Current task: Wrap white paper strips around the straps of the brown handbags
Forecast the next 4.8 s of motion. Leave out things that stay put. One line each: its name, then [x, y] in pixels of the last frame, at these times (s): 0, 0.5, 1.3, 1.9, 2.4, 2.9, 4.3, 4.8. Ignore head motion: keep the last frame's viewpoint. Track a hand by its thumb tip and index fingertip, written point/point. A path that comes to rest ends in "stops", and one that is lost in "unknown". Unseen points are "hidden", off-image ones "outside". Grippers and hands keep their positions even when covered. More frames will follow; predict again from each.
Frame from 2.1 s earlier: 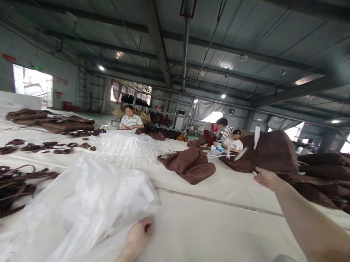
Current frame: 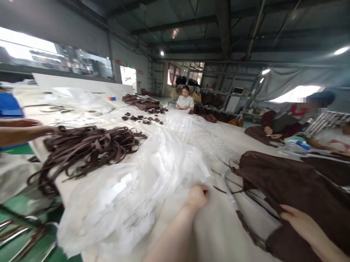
brown handbag with front zipper: [293, 204] outside outside outside outside outside outside outside
left hand: [206, 192]/[208, 194] [209, 189]/[209, 195] [177, 249]/[181, 237] [93, 220]/[94, 220] outside outside outside outside
right hand: [283, 215]/[276, 211] outside outside/[267, 254] outside/[267, 254] outside outside outside outside

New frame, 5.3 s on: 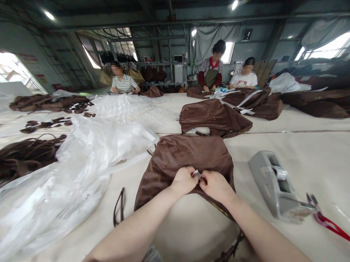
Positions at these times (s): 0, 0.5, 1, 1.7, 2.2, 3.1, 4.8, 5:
piece of clear tape: hidden hidden hidden hidden hidden hidden [305, 208] [299, 217]
left hand: [196, 176]/[197, 181] [197, 176]/[199, 182] [198, 173]/[200, 181] [196, 176]/[198, 178] [198, 177]/[199, 178] [201, 183]/[201, 180] [199, 176]/[197, 180] [198, 177]/[197, 180]
right hand: [204, 179]/[205, 182] [203, 179]/[202, 182] [205, 180]/[201, 184] [202, 177]/[200, 179] [204, 172]/[198, 175] [201, 174]/[204, 180] [317, 218]/[316, 223] [309, 224]/[308, 231]

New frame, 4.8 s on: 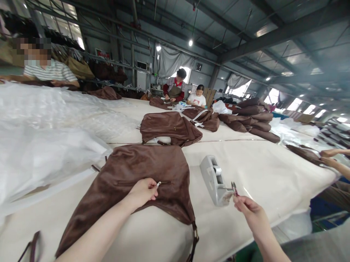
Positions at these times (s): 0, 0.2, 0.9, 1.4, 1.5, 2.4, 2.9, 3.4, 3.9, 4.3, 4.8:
piece of clear tape: [230, 192] [228, 200] [159, 183] hidden hidden hidden hidden hidden hidden hidden hidden
left hand: [159, 187]/[158, 191] [159, 187]/[158, 191] [153, 191]/[154, 183] [154, 192]/[156, 187] [153, 191]/[156, 189] [156, 191]/[161, 188] [158, 188]/[159, 190] [156, 191]/[161, 188] [156, 189]/[156, 183] [156, 185]/[160, 182] [161, 186]/[161, 184]
right hand: [235, 197]/[235, 201] [232, 203]/[232, 208] [159, 182]/[162, 188] [157, 189]/[161, 193] [158, 190]/[160, 194] [161, 188]/[163, 191] [162, 184]/[164, 190] [164, 180]/[161, 189] [159, 185]/[158, 192] [158, 192]/[160, 201] [166, 193]/[168, 197]

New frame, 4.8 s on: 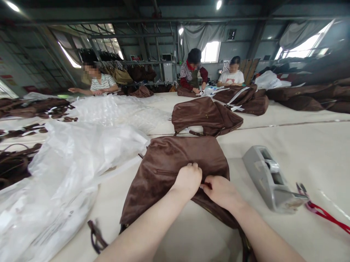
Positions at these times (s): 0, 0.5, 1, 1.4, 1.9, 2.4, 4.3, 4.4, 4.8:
brown handbag with front zipper: [179, 169] [179, 169] [179, 169] [179, 169] [179, 169] [176, 171] [193, 153] [193, 154] [205, 160]
left hand: [198, 177]/[198, 175] [196, 175]/[197, 176] [199, 177]/[198, 175] [195, 173]/[195, 159] [185, 169]/[185, 152] [185, 168]/[185, 153] [163, 179]/[161, 162] [155, 179]/[152, 165] [116, 177]/[118, 173]
right hand: [203, 185]/[205, 188] [206, 179]/[206, 183] [206, 177]/[209, 180] [203, 181]/[205, 183] [196, 176]/[196, 178] [198, 174]/[198, 177] unknown

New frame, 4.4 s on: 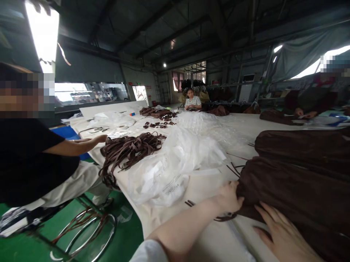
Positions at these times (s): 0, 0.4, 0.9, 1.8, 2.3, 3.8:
brown handbag with front zipper: [298, 200] [334, 227] stops
long white paper strip: hidden hidden hidden [256, 233] [262, 245] [241, 245]
left hand: [242, 199]/[237, 183] [204, 176]/[203, 173] unknown
right hand: [260, 226]/[258, 207] [258, 221]/[254, 206] [265, 226]/[258, 210] [286, 212]/[277, 225] [286, 213]/[278, 222] [256, 239]/[258, 255]

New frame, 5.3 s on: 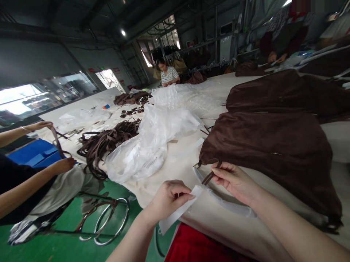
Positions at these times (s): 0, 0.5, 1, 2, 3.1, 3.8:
long white paper strip: [182, 208] [185, 206] [186, 215] [181, 202] [179, 201] [184, 199]
left hand: [194, 198]/[194, 199] [199, 191]/[199, 193] [203, 190]/[201, 197] [198, 175]/[195, 182] [198, 169]/[194, 177] [199, 168]/[196, 176]
right hand: [214, 171]/[213, 168] [207, 180]/[205, 179] [209, 171]/[209, 177] [201, 163]/[205, 173] [207, 170]/[199, 168] [209, 166]/[204, 166]

